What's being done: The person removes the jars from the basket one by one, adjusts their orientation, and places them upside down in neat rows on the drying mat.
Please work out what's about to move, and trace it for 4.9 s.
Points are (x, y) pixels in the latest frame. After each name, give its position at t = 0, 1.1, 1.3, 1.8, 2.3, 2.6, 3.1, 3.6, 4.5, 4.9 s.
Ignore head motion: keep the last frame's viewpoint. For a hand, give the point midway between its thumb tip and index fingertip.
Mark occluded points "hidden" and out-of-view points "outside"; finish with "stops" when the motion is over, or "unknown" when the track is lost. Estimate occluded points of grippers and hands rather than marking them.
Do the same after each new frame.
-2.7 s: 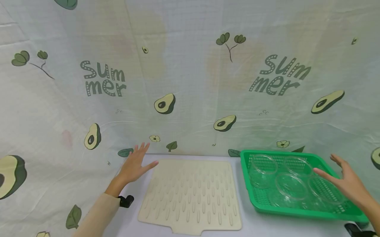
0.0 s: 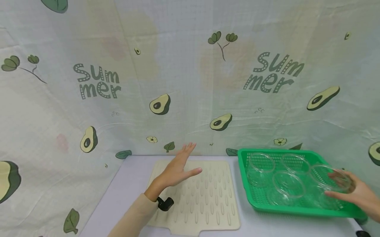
clear plastic jar: (326, 186) (321, 172) (313, 170) (287, 173) (259, 176) (250, 177) (237, 182) (232, 184) (225, 180) (218, 175)
left hand: (199, 158) (227, 161) (230, 161) (240, 167) (246, 178) (244, 179) (243, 183) (239, 184) (229, 179) (220, 172)
right hand: (335, 178) (330, 168) (323, 169) (295, 176) (263, 179) (252, 181) (238, 184) (233, 185) (231, 184) (238, 178)

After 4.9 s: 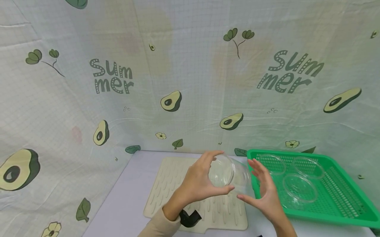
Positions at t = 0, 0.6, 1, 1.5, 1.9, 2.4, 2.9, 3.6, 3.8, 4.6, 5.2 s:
clear plastic jar: (230, 174) (225, 165) (227, 162) (230, 162) (231, 162) (230, 164) (230, 164) (223, 160) (219, 159) (200, 159) (189, 158)
left hand: (231, 171) (219, 160) (217, 157) (217, 157) (217, 159) (215, 162) (201, 163) (179, 170) (174, 173) (165, 191) (163, 202)
right hand: (249, 179) (248, 173) (245, 171) (245, 167) (244, 168) (243, 168) (245, 168) (236, 160) (232, 158) (213, 157) (204, 156)

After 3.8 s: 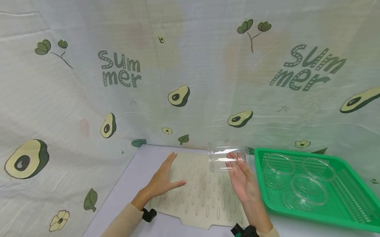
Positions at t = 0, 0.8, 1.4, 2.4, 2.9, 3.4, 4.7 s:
clear plastic jar: (227, 157) (207, 156) (196, 155) (187, 153) (185, 154) (183, 157) (183, 158)
left hand: (181, 170) (170, 187) (169, 197) stops
right hand: (240, 157) (220, 154) (211, 153) (195, 147) (188, 149) (186, 152) (194, 149)

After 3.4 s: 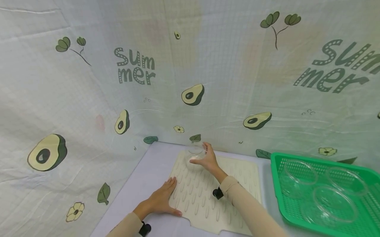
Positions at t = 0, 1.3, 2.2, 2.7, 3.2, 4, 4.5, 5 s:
right hand: (198, 153) (207, 150) (226, 143) (236, 141) (251, 139) (289, 145) (316, 155) (338, 171)

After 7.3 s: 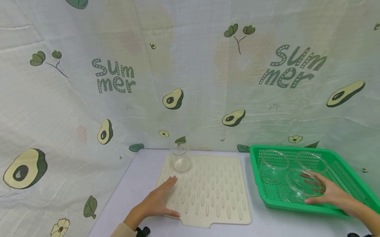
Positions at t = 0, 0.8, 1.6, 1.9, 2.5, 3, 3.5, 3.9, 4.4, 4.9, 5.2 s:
clear plastic jar: (300, 188) (302, 185) (310, 174) (309, 170) (289, 170) (268, 171) (250, 171) (242, 172) (241, 174) (240, 176) (238, 175)
left hand: (178, 199) (192, 194) (190, 179) (192, 170) (209, 167) (225, 169) (240, 171) (247, 172) (248, 174) (246, 176) (241, 174)
right hand: (310, 183) (309, 182) (318, 169) (318, 167) (297, 168) (272, 172) (253, 175) (243, 175) (241, 176) (238, 177) (238, 179)

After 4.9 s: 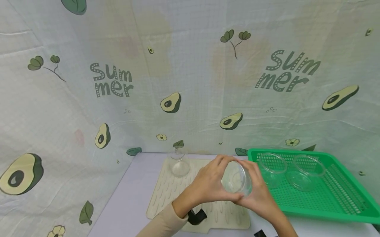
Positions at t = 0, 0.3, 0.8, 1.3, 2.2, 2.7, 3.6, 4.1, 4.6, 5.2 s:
clear plastic jar: (237, 179) (235, 178) (228, 170) (227, 165) (228, 164) (228, 164) (230, 160) (224, 157) (219, 157) (215, 158)
left hand: (243, 179) (239, 177) (228, 168) (222, 163) (218, 163) (216, 166) (205, 163) (192, 167) (178, 177) (172, 195)
right hand: (236, 180) (236, 182) (248, 173) (251, 168) (243, 165) (242, 167) (244, 156) (237, 150) (229, 152) (225, 153)

